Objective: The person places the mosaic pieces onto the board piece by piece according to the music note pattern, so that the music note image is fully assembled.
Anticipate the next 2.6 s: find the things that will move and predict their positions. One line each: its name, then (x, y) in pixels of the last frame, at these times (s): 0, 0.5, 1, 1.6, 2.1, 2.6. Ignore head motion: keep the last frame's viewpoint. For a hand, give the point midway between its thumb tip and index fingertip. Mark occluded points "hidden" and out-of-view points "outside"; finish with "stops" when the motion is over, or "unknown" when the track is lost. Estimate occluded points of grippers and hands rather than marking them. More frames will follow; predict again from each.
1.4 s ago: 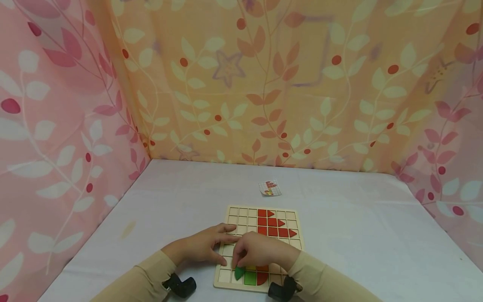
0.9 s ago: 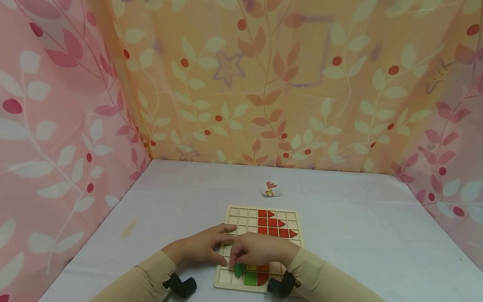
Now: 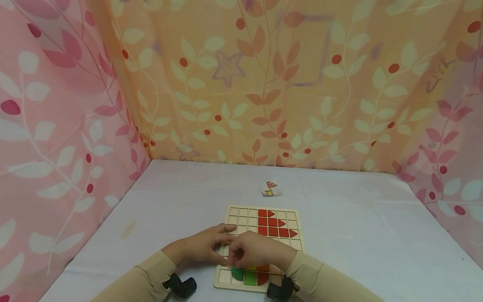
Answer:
right hand: (232, 268) (234, 276) (232, 278) (233, 279) (236, 277) (240, 263)

